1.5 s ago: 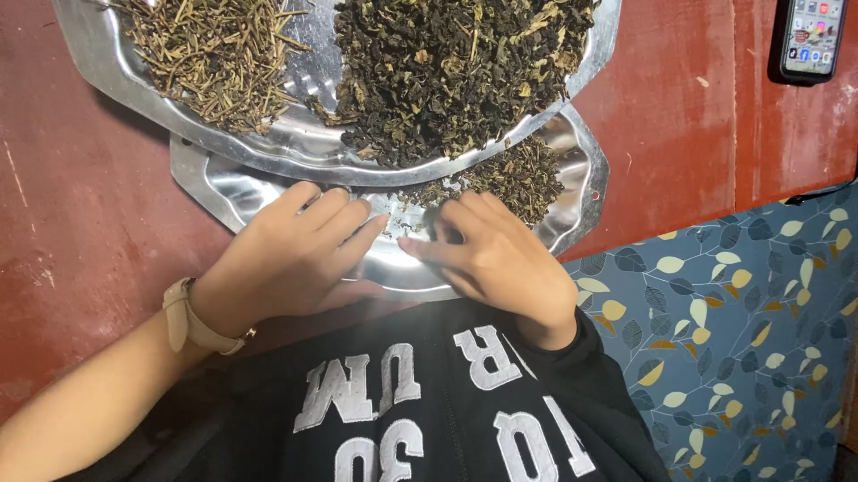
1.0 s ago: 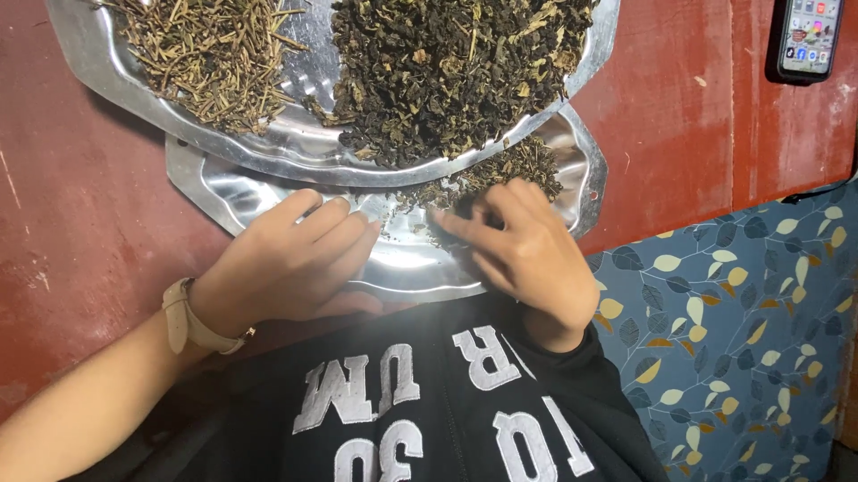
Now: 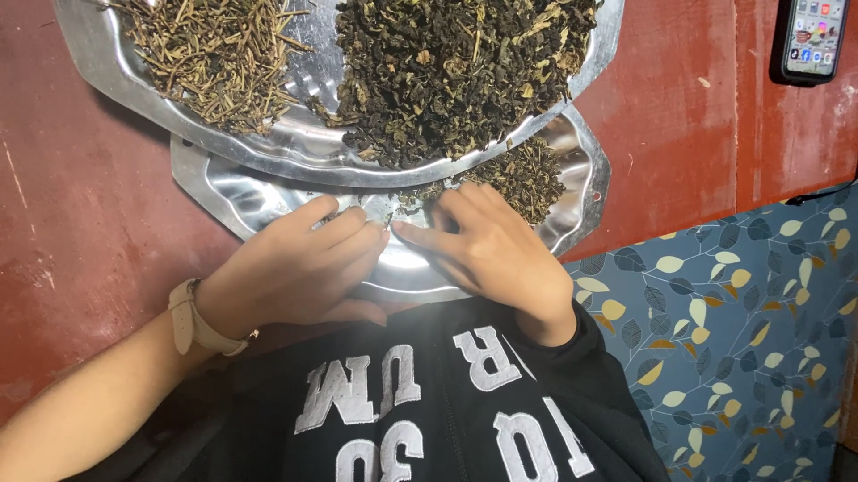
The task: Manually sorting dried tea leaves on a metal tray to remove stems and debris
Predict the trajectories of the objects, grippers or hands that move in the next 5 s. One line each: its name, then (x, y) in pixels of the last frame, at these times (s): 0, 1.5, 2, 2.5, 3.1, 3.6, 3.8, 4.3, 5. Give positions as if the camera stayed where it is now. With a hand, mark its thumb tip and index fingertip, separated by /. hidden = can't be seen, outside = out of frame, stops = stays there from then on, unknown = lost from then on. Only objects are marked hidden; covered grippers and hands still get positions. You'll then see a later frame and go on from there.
left hand: (400, 332)/(355, 257) (397, 332)/(342, 261) (394, 337)/(395, 231) (415, 314)/(392, 204) (415, 316)/(390, 213) (408, 322)/(377, 221) (403, 321)/(378, 217) (407, 313)/(372, 222) (394, 313)/(370, 207)
right hand: (419, 237)/(394, 229) (452, 230)/(423, 209) (458, 232)/(436, 201) (451, 231)/(432, 202) (432, 248)/(403, 232) (435, 242)/(414, 217) (421, 236)/(400, 212) (413, 234)/(391, 208) (424, 228)/(399, 199)

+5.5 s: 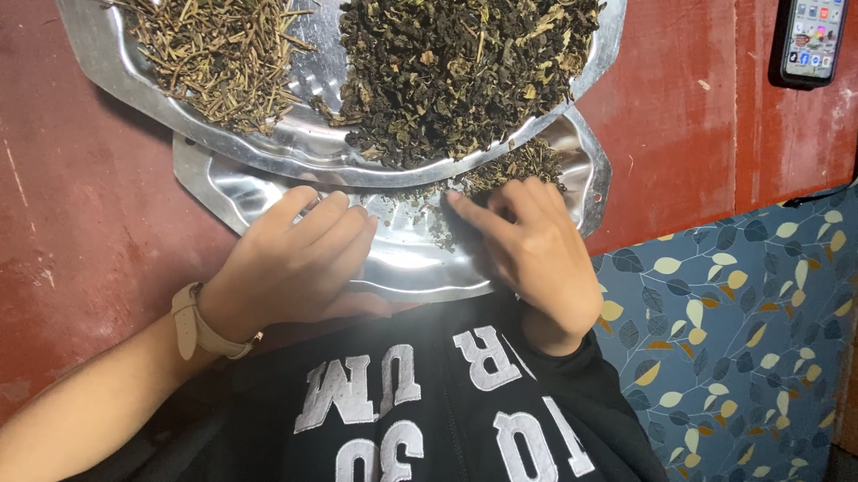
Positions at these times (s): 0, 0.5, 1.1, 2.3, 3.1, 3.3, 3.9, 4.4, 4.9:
pile of small tea leaf fragments: (509, 169) (516, 172) (518, 176) (519, 177) (515, 186) (516, 186) (519, 184) (506, 173) (519, 171)
left hand: (398, 321)/(359, 228) (406, 324)/(367, 239) (406, 323)/(366, 247) (413, 314)/(372, 213) (407, 316)/(356, 221) (403, 322)/(336, 261) (397, 326)/(327, 270) (401, 327)/(365, 240) (405, 325)/(350, 254)
right hand: (471, 219)/(450, 193) (450, 236)/(420, 217) (429, 242)/(399, 222) (419, 228)/(402, 202) (404, 249)/(370, 237) (404, 247)/(378, 223) (404, 230)/(379, 197) (497, 209)/(467, 176) (443, 231)/(433, 196)

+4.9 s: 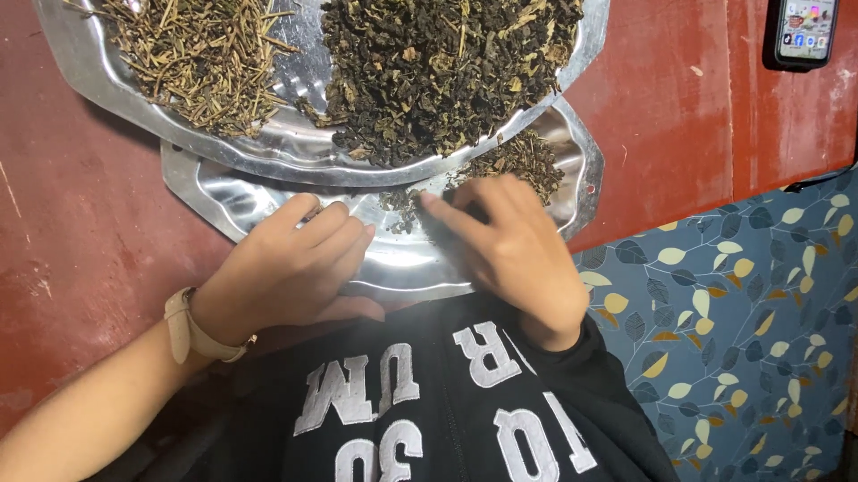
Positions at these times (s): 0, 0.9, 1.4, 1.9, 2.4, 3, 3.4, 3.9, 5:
left hand: (397, 324)/(340, 255) (399, 322)/(338, 258) (399, 307)/(370, 205) (397, 314)/(364, 213) (391, 321)/(371, 231) (392, 292)/(360, 208) (393, 294)/(367, 200) (362, 341)/(350, 230) (370, 319)/(322, 268)
right hand: (434, 229)/(421, 194) (423, 244)/(404, 217) (411, 241)/(390, 209) (424, 233)/(416, 201) (403, 229)/(381, 200) (407, 235)/(385, 205) (428, 235)/(402, 217) (422, 230)/(386, 200) (407, 225)/(389, 196)

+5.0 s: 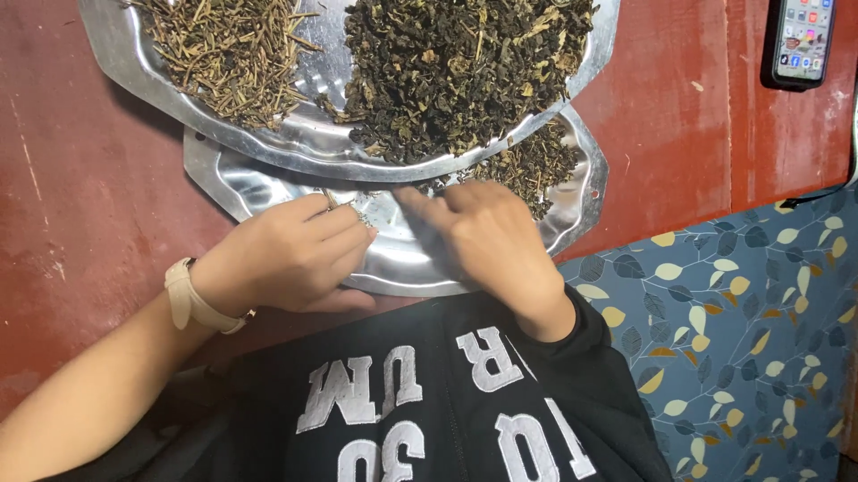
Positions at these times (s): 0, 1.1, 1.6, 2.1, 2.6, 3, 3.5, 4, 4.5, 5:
pile of small tea leaf fragments: (526, 165) (505, 178) (508, 171) (467, 194) (513, 163) (502, 178) (502, 179) (513, 175) (514, 175) (519, 182)
left hand: (384, 309)/(338, 259) (422, 216)/(365, 203) (433, 238)/(445, 173) (392, 271)/(400, 241) (402, 286)/(396, 203) (366, 293)/(354, 232) (370, 297)/(356, 236) (371, 292)/(363, 237) (378, 290)/(361, 237) (381, 290)/(365, 234)
right hand: (421, 221)/(405, 192) (506, 245)/(498, 210) (477, 262)/(461, 232) (497, 234)/(490, 203) (464, 233)/(445, 205) (442, 277)/(419, 253) (423, 276)/(399, 242) (392, 305)/(390, 220) (377, 298)/(374, 227) (363, 272)/(361, 207)

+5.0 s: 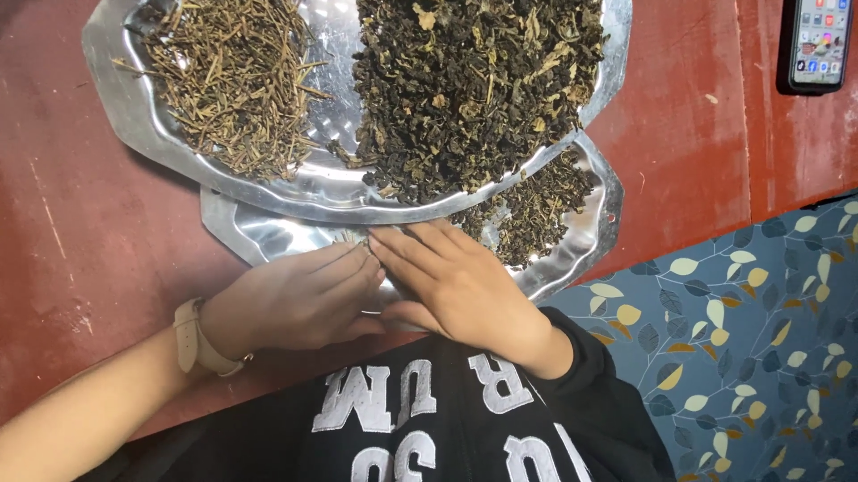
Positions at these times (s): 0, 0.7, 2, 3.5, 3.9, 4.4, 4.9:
pile of small tea leaf fragments: (532, 212) (529, 211) (532, 199) (535, 193) (531, 195) (545, 189) (548, 189)
left hand: (399, 328)/(380, 272) (437, 303)/(422, 270) (440, 308)/(431, 256) (437, 314)/(435, 259) (440, 292)/(420, 229) (437, 305)/(436, 235) (437, 282)/(412, 218)
right hand: (380, 309)/(374, 242) (517, 309)/(500, 271) (466, 289)/(456, 266) (485, 264)/(479, 229) (475, 277)/(466, 244) (465, 261)/(454, 226) (451, 275)/(439, 226)

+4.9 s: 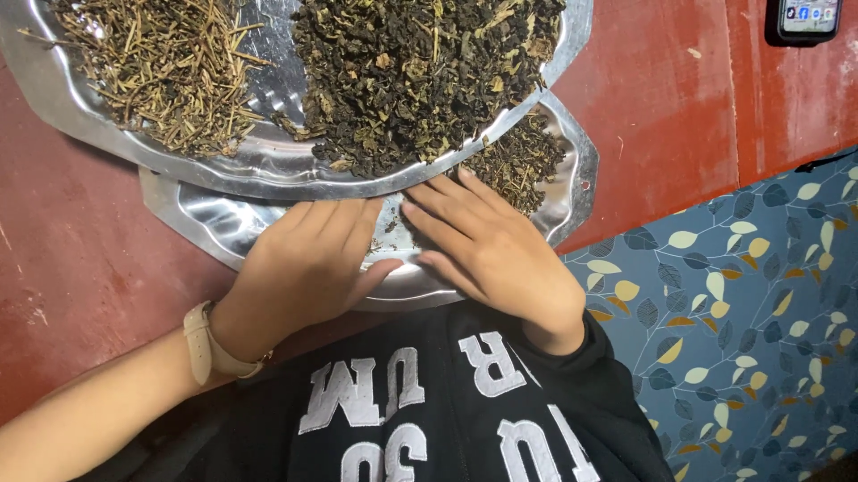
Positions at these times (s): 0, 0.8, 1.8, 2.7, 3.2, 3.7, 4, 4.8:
left hand: (405, 264)/(376, 198) (392, 251)/(390, 230) (404, 272)/(389, 223) (416, 285)/(372, 259) (406, 274)/(397, 215) (406, 274)/(395, 216) (403, 274)/(391, 234) (376, 246)/(390, 220)
right hand: (418, 255)/(404, 205) (436, 253)/(421, 222) (425, 250)/(406, 220) (435, 260)/(400, 236) (439, 245)/(414, 222) (426, 246)/(410, 223) (449, 239)/(423, 218) (411, 241)/(397, 231)

